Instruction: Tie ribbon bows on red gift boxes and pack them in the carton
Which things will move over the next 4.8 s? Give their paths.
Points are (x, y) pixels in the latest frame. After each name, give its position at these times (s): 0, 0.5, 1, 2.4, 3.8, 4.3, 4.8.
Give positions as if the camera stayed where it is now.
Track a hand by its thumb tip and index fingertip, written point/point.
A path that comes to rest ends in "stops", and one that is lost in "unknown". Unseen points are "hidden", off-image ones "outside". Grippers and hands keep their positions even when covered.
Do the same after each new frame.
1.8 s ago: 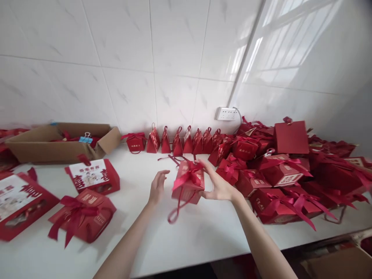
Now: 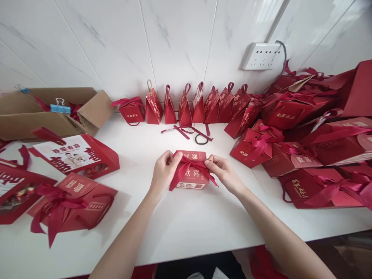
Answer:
red gift box with gold characters and ribbon bow: (191, 170) (193, 169) (196, 170) outside hidden hidden hidden
left hand: (182, 153)/(173, 165) (177, 158)/(170, 172) (183, 157)/(177, 168) (301, 201)/(281, 204) outside outside outside
right hand: (204, 159)/(212, 169) (208, 157)/(213, 167) (227, 165)/(211, 149) unknown

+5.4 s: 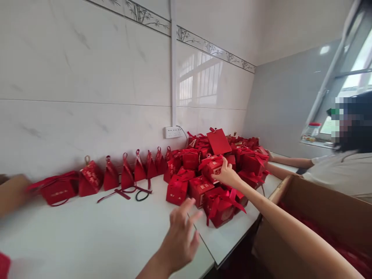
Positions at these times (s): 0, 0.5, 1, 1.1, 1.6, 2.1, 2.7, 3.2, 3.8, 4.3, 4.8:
red gift box with gold characters and ribbon bow: (213, 168) (135, 187) (131, 209) (133, 210) (133, 208) (132, 211) (130, 214) (131, 214) (133, 211) (130, 211) (145, 195)
left hand: (192, 229)/(200, 215) (109, 210)/(109, 201) (110, 222)/(106, 234) (107, 219)/(106, 224) (119, 221)/(112, 236) (123, 226)/(118, 232) (111, 218)/(112, 221) (113, 217)/(113, 224) (118, 223)/(115, 226) (123, 233)/(120, 240) (89, 223)/(89, 230)
right hand: (212, 175)/(224, 157) (131, 212)/(152, 179) (140, 206)/(144, 207) (141, 204)/(146, 207) (140, 205)/(145, 206) (140, 205)/(144, 209) (138, 207)/(146, 209) (139, 204)/(147, 208) (138, 227)/(141, 192) (132, 229)/(140, 193) (154, 197)/(143, 200)

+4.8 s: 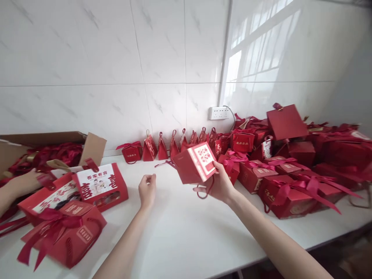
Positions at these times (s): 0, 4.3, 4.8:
right hand: (209, 164)/(196, 166) (198, 182)/(198, 187) unknown

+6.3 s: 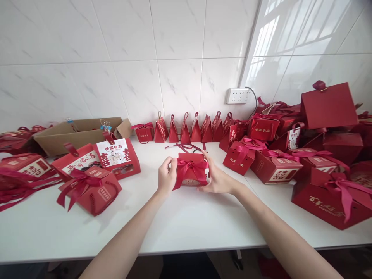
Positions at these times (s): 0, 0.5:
left hand: (175, 158)/(173, 170) (187, 168)/(186, 171)
right hand: (197, 188)/(200, 151) (197, 179)/(204, 147)

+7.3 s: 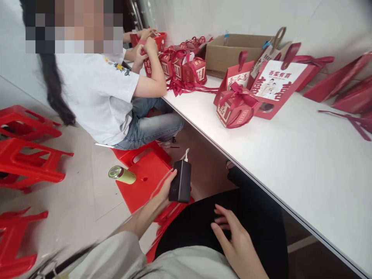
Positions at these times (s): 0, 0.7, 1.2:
black power bank with white cable: hidden (214, 211) (227, 216)
right hand: (217, 225)/(216, 209) (225, 220)/(240, 182) (239, 236)/(243, 246)

